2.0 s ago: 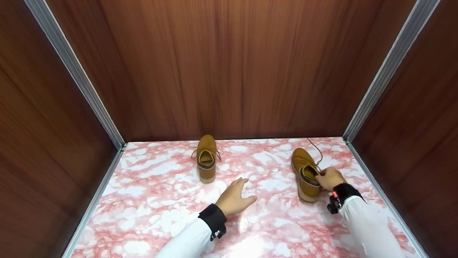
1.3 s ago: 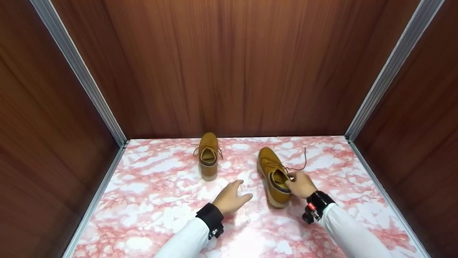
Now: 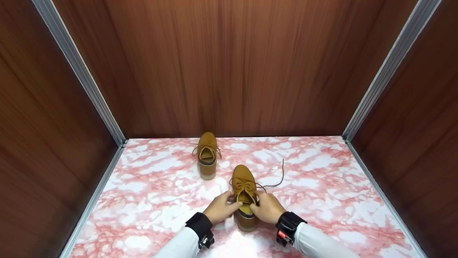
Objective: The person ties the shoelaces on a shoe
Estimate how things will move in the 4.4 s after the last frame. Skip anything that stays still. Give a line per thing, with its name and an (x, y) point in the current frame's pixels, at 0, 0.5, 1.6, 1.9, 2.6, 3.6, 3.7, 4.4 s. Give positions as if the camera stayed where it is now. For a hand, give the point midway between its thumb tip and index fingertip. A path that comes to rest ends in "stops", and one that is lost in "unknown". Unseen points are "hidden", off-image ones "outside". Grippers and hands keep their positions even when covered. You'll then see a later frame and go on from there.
left hand: (245, 197) (243, 200) (240, 187) (228, 187) (211, 189) (216, 197) stops
right hand: (256, 197) (253, 204) (254, 208) (255, 207) (255, 197) (266, 189) stops

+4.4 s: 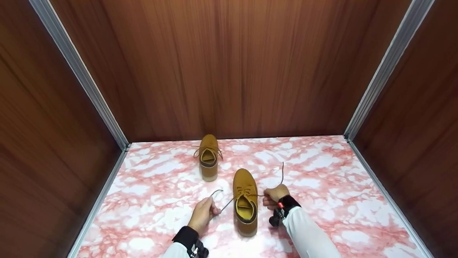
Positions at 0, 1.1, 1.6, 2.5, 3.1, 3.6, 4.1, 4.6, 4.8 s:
left hand: (217, 199) (216, 191) (219, 174) (226, 168) (228, 163) (232, 172) (234, 169) (242, 161) (248, 161)
right hand: (268, 192) (286, 163) (283, 156) (281, 154) (277, 152) (276, 152) (274, 151) (271, 151) (269, 151)

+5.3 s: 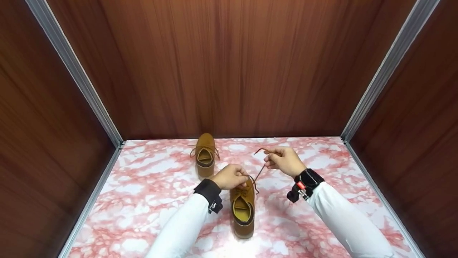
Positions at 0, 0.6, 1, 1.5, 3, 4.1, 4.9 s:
left hand: (251, 176) (252, 177) (257, 180) (255, 177) (253, 179) (246, 172) (240, 169)
right hand: (270, 152) (267, 150) (256, 148) (252, 148) (261, 193) (260, 186) (259, 176)

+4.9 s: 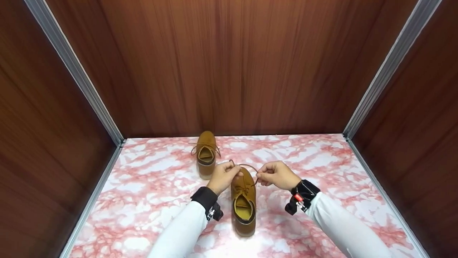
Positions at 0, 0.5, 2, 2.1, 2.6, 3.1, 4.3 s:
left hand: (241, 167) (242, 171) (238, 183) stops
right hand: (261, 174) (255, 180) (261, 178) (261, 179) (255, 185) stops

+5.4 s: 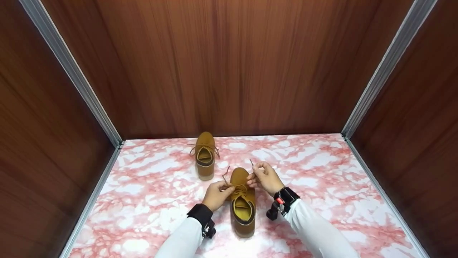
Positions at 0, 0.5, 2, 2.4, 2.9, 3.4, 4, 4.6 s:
left hand: (238, 185) (238, 183) (238, 169) (233, 165) (230, 164) (226, 165) (223, 167) (220, 169)
right hand: (256, 165) (253, 174) (257, 168) (259, 167) (266, 163) (270, 163) (270, 166) (271, 169)

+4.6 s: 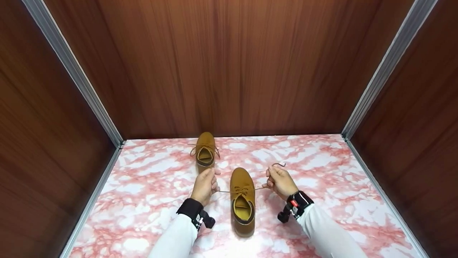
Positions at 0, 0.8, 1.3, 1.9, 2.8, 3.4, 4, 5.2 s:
left hand: (220, 169) (219, 174) (219, 178) (218, 178) (226, 190) (225, 186) (228, 185) (232, 192)
right hand: (271, 169) (275, 173) (275, 175) (271, 173) (270, 176) (272, 172) (275, 169) (255, 158)

